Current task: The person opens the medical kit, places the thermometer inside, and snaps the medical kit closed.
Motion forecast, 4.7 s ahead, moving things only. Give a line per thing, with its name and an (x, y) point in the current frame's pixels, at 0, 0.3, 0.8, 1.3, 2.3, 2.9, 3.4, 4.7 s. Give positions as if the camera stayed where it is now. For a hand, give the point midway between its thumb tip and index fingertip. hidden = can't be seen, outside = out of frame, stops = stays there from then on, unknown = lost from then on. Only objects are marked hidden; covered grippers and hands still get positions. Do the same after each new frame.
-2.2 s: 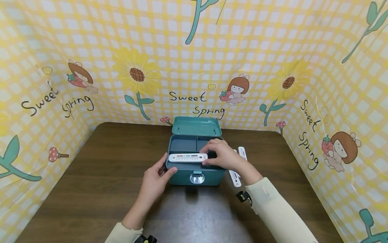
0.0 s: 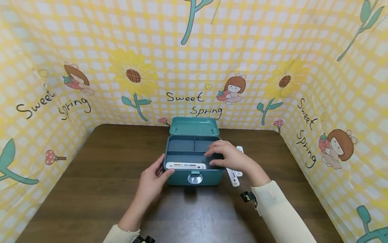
white thermometer case: (241, 150) (241, 150) (241, 150) (241, 150) (241, 150) (241, 150) (240, 158) (246, 155)
right hand: (201, 159) (210, 156) (228, 154) (238, 156) (239, 163) (238, 166) (239, 166) (246, 163)

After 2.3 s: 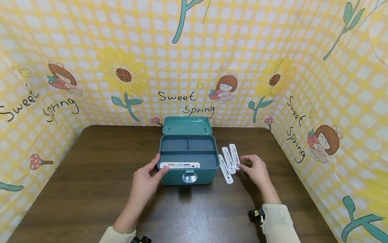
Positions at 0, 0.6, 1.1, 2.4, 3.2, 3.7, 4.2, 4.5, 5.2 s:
white thermometer case: (235, 157) (235, 157) (235, 156) (240, 152) (242, 145) (232, 145) (222, 148) (223, 149) (211, 152)
right hand: (232, 161) (232, 164) (232, 164) (239, 160) (242, 154) (238, 153) (231, 152) (230, 152) (220, 152)

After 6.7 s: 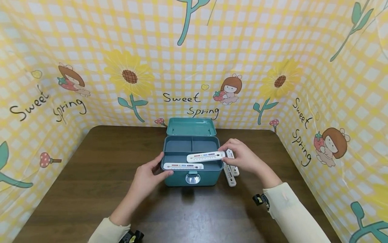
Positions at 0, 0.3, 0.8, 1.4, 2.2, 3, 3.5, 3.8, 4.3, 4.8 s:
white thermometer case: (206, 157) (205, 156) (199, 157) (193, 157) (188, 157) (185, 158) stops
right hand: (213, 155) (212, 155) (207, 156) (201, 156) (196, 157) stops

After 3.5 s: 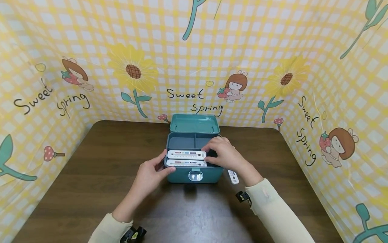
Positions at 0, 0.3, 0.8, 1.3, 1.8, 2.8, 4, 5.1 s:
right hand: (196, 155) (196, 155) (196, 155) (197, 154) (198, 154) (212, 153) (231, 161) (228, 174)

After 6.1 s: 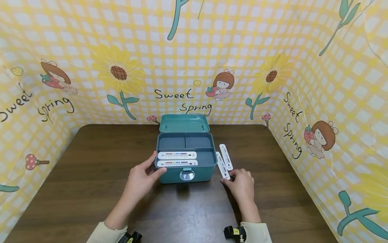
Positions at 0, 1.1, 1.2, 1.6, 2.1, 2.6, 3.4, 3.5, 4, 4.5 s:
white thermometer case: (222, 166) (229, 157) (231, 156) (236, 148) (232, 144) (224, 144) (206, 149) (205, 149) (200, 151) (194, 152)
right hand: (219, 177) (230, 167) (233, 166) (238, 159) (237, 154) (232, 150) (216, 148) (215, 149) (209, 149) (204, 152)

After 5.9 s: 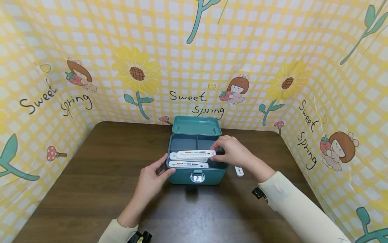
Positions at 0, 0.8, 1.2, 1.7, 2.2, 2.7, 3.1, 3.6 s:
white thermometer case: (196, 155) (190, 154) stops

